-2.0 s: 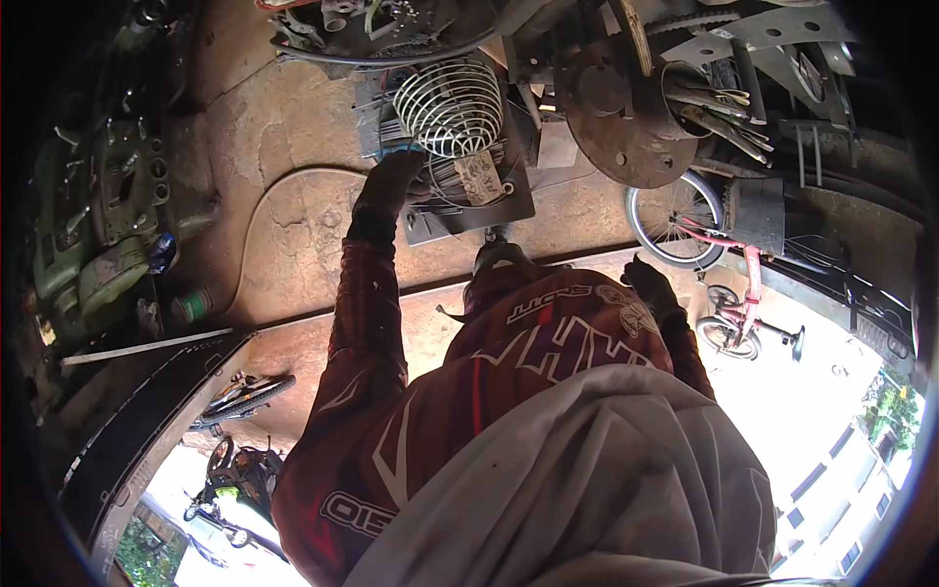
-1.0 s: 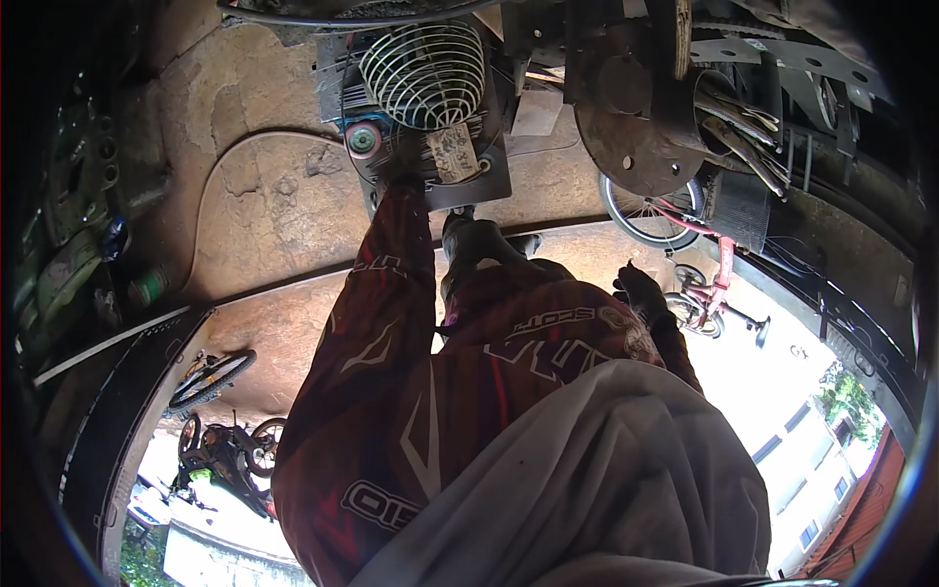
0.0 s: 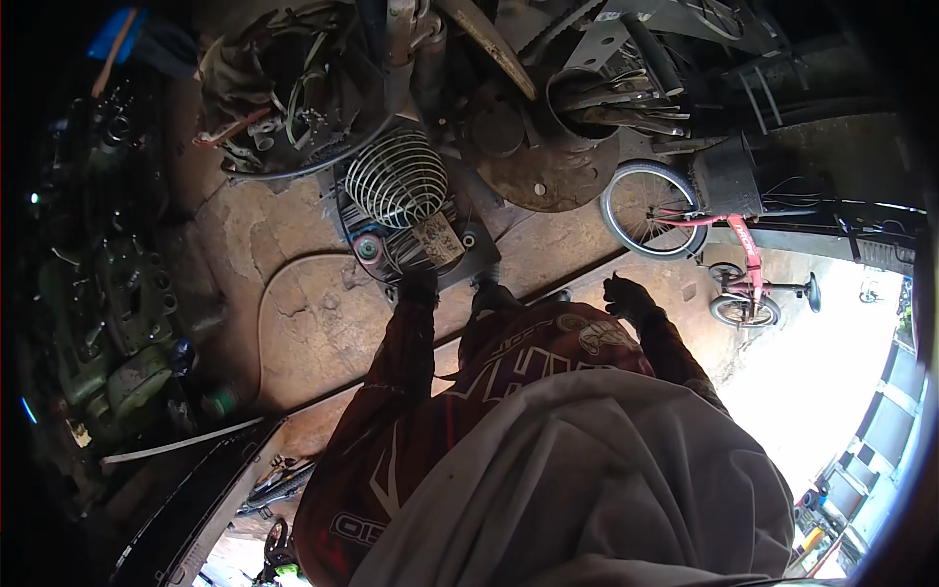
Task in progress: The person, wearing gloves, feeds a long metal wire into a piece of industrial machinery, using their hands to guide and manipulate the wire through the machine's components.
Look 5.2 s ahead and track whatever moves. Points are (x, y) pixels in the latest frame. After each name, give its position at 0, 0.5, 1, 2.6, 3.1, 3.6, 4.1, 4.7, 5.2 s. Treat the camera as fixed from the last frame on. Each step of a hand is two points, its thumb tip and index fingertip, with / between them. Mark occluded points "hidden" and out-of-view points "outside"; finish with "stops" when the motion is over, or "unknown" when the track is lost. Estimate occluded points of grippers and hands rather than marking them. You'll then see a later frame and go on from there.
thin metal rod: hidden hidden hidden hidden (601, 108) (607, 110) (617, 130) (678, 143) (726, 63)
thin metal rod: hidden hidden hidden hidden (599, 107) (604, 110) (615, 130) (675, 141) (724, 61)
left hand: (435, 267)/(430, 277) (489, 285)/(483, 274) (692, 210)/(705, 184) unknown
right hand: (609, 280)/(604, 283) (655, 296)/(652, 314) (657, 294)/(654, 305) (614, 99)/(619, 102) (606, 131)/(606, 132) (613, 127)/(610, 132) (621, 141)/(617, 148) (680, 206)/(673, 202) (739, 170)/(732, 162)

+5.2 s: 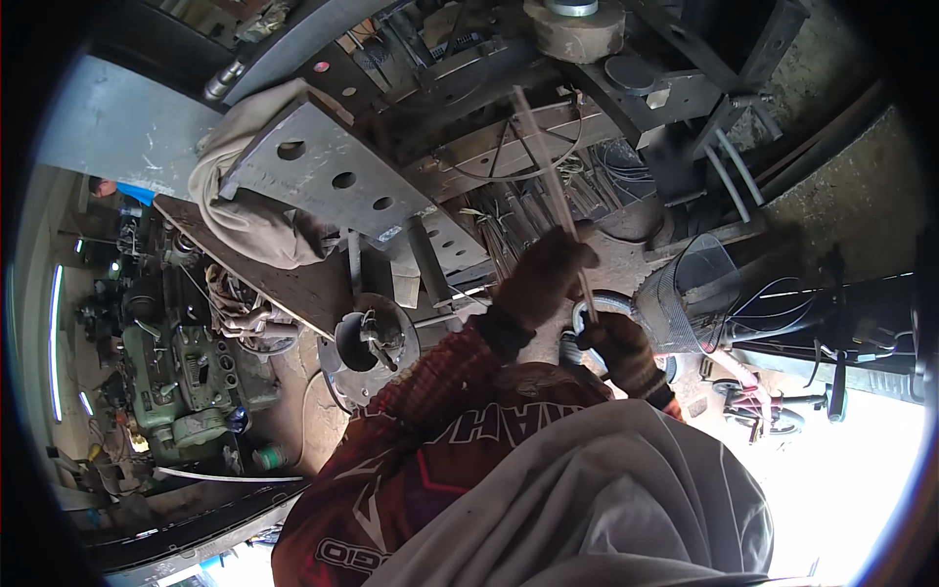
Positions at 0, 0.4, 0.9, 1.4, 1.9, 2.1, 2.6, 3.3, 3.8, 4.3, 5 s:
thin metal rod: (555, 198) (501, 185) (579, 181) (606, 194) (613, 162) (613, 162) (603, 162) (591, 153) (587, 151) (580, 146) (577, 132)
thin metal rod: (550, 198) (497, 187) (414, 127) hidden hidden hidden hidden hidden hidden hidden hidden
left hand: (584, 257)/(588, 248) (529, 237)/(537, 230) (439, 143)/(436, 144) (418, 132)/(411, 134) (440, 134)/(430, 133) (451, 133)/(435, 120) (518, 120)/(505, 104) (531, 133)/(511, 114) (530, 130)/(514, 118) stops
right hand: (597, 335)/(590, 325) (540, 288)/(529, 285) (592, 262)/(585, 254) (623, 285)/(611, 276) (645, 240)/(638, 221) (647, 240)/(640, 218) (632, 248)/(627, 212) (605, 216)/(584, 211) (584, 224)/(582, 201) (545, 196)/(542, 191) (524, 190)/(522, 170)

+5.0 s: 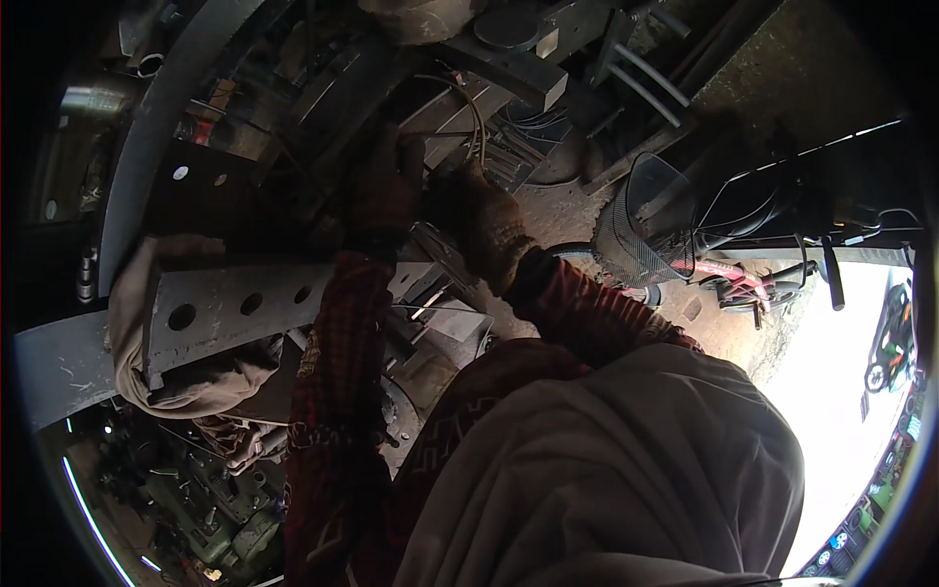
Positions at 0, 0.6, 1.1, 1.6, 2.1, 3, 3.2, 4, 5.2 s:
thin metal rod: (477, 114) (477, 100) (463, 93) (465, 89) (482, 120) (521, 146) (524, 140) (509, 130) (477, 108)
left hand: (420, 141)/(403, 134) (431, 147)/(411, 136) (421, 140)/(404, 130) (431, 147)/(414, 138) (504, 168)/(477, 146) (551, 240)/(524, 189) (542, 238)/(519, 195) (527, 228)/(517, 193) (476, 189)/(474, 159)
right hand: (444, 203)/(432, 182) (479, 140)/(459, 138) (444, 193)/(447, 174) (461, 145)/(451, 149) (466, 225)/(470, 197) (538, 161)/(527, 178) (531, 185)/(524, 182) (509, 112)/(488, 128) (493, 93)/(449, 122)

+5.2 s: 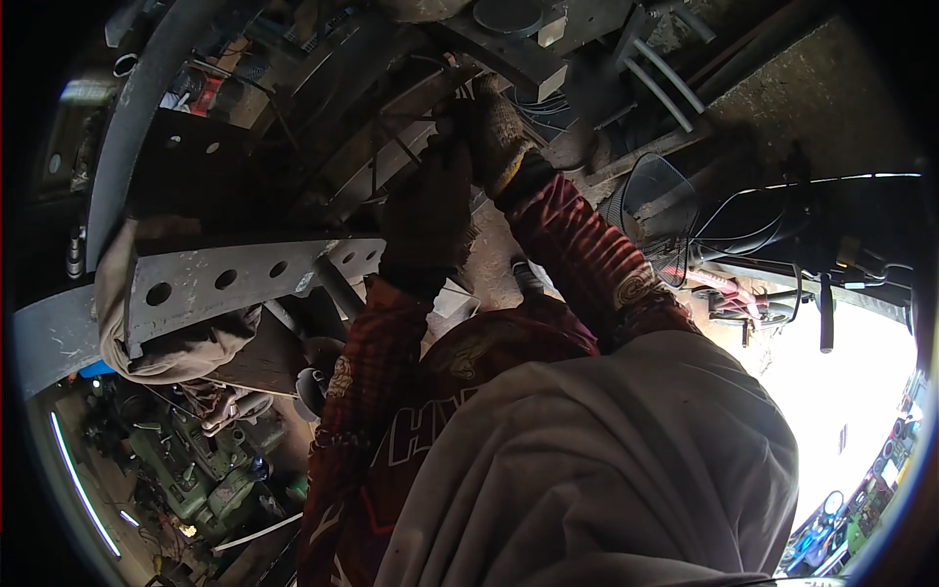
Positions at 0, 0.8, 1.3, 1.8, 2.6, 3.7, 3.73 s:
thin metal rod: (467, 91) (455, 77) (458, 85) (476, 113) (475, 110) (507, 125) (508, 126)
left hand: (456, 175)/(457, 144) (462, 160)/(454, 132) (471, 169)/(452, 129) (445, 201)/(440, 180) (423, 201)/(423, 180) (501, 237)/(475, 179) (496, 239)/(473, 182)
right hand: (486, 76)/(438, 104) (463, 107)/(441, 115) (442, 153)/(444, 114) (463, 126)/(457, 138) (460, 119)/(456, 141) (503, 135)/(489, 157) (504, 131)/(488, 153)

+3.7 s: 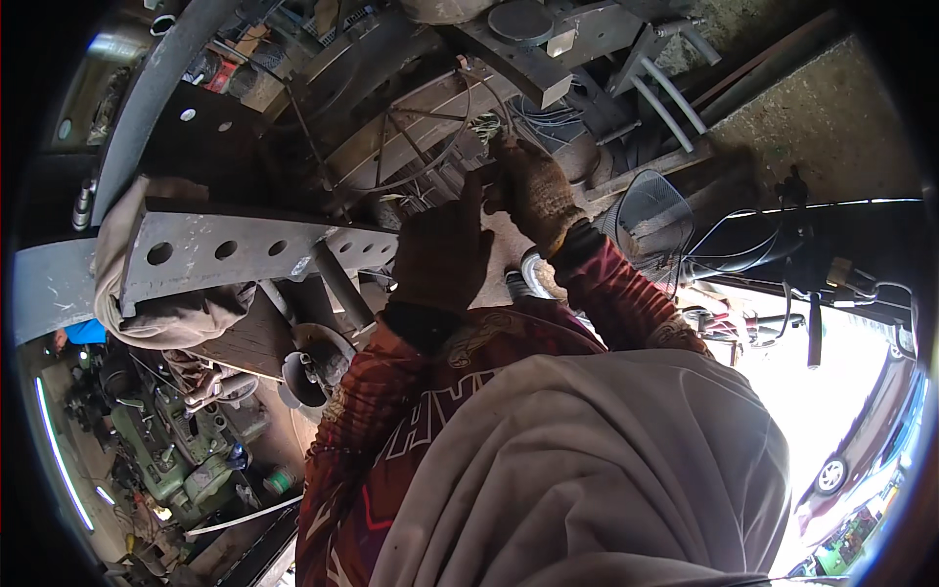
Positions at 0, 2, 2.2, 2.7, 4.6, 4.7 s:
thin metal rod: (509, 129) (288, 356) (289, 342) hidden hidden hidden
left hand: (490, 237)/(472, 180) (334, 400)/(329, 395) (320, 389)/(318, 382) (314, 378)/(309, 371) (387, 136)/(371, 111) (386, 131)/(368, 105)
right hand: (505, 134)/(488, 154) (425, 156)/(416, 143) (418, 170)/(397, 154) (406, 178)/(388, 159) (568, 219)/(552, 176) (568, 224)/(553, 178)

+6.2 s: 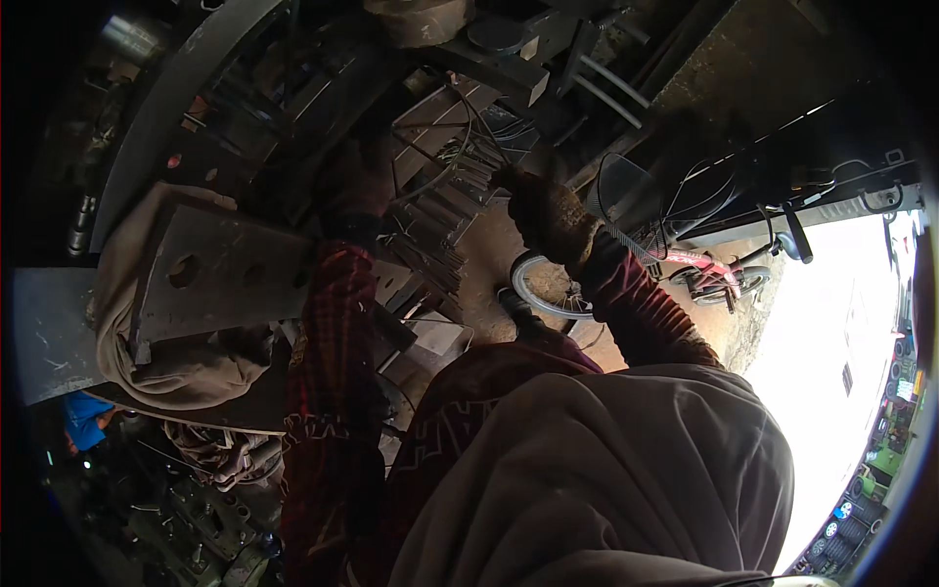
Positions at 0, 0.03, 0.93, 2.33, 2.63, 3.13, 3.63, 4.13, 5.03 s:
thin metal rod: (489, 135) (489, 135) (478, 128) hidden hidden (470, 113) (483, 121) (526, 157) (500, 133)
left hand: (386, 143)/(359, 145) (387, 143)/(361, 146) (388, 142)/(359, 136) (414, 154)/(398, 129) (401, 155)/(385, 131) (395, 161)/(381, 135) (437, 144)/(412, 125) (449, 177)/(441, 169) (530, 221)/(501, 167)
right hand: (506, 196)/(492, 186) (507, 194)/(492, 186) (475, 171)/(463, 170) (434, 144)/(444, 117) (413, 170)/(417, 143) (441, 154)/(451, 127) (463, 161)/(460, 160) (520, 221)/(517, 160) (509, 196)/(497, 169)

